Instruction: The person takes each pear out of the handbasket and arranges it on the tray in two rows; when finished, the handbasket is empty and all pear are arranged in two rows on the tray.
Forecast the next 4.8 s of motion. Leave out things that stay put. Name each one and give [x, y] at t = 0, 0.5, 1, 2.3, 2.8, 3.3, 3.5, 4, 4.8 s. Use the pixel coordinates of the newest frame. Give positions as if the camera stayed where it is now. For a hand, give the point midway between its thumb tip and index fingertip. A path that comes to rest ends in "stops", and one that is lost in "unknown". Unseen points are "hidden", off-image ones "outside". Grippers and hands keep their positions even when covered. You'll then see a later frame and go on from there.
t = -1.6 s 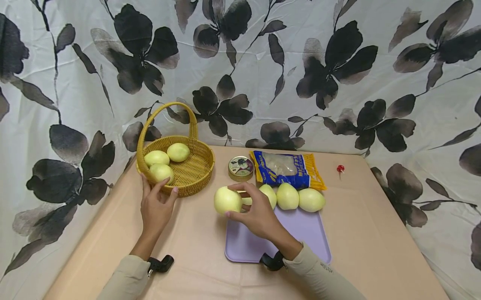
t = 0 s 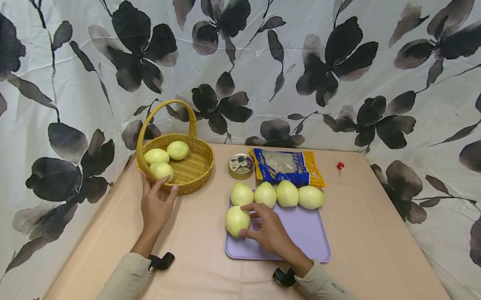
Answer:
pale yellow-green pear: [161, 172] [161, 172] [161, 172] [161, 172] [161, 172] [161, 170] [162, 170] [170, 161] [191, 159]
right hand: [239, 222] [240, 217] [224, 196] [169, 160] [159, 163] [155, 167] [156, 167] [165, 156] [188, 155]

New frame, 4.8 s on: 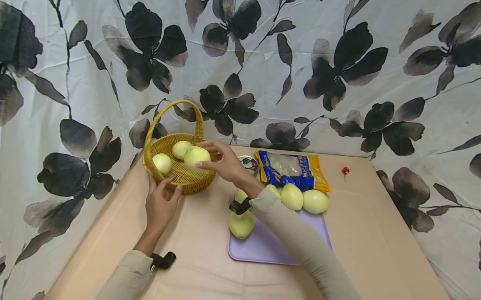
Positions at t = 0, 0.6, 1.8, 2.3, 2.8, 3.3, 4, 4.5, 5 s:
pale yellow-green pear: [197, 159] [228, 175] [266, 218] [266, 220] [268, 222] [266, 220] stops
right hand: [194, 155] [226, 172] [267, 215] [266, 217] [270, 221] [267, 221] [269, 222] [271, 213] [246, 176]

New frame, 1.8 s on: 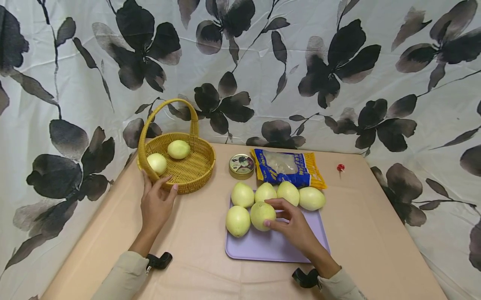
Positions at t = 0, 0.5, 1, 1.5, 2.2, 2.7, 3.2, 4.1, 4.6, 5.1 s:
right hand: [263, 213] [263, 215] [266, 219] [264, 219] [266, 220] [268, 211] [242, 175] [183, 145] [177, 147] [180, 149]

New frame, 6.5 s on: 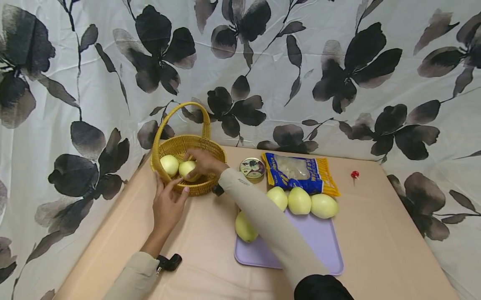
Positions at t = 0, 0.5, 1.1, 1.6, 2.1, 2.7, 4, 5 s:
pale yellow-green pear: [189, 170] [196, 165] [214, 168] [236, 177] [266, 188] [298, 208] [299, 226] [299, 226]
right hand: [183, 169] [191, 165] [210, 167] [232, 178] [263, 188] [295, 209] [299, 228] [258, 183]

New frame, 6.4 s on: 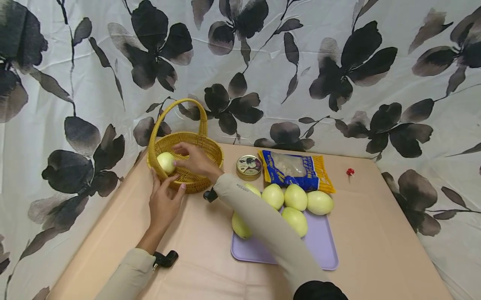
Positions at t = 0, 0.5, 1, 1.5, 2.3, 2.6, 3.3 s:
pale yellow-green pear: [166, 163] [167, 162] [177, 168] [182, 167] [197, 156] [209, 160] [257, 173]
right hand: [168, 157] [163, 157] [171, 167] [176, 164] [193, 153] [205, 157] [256, 171]

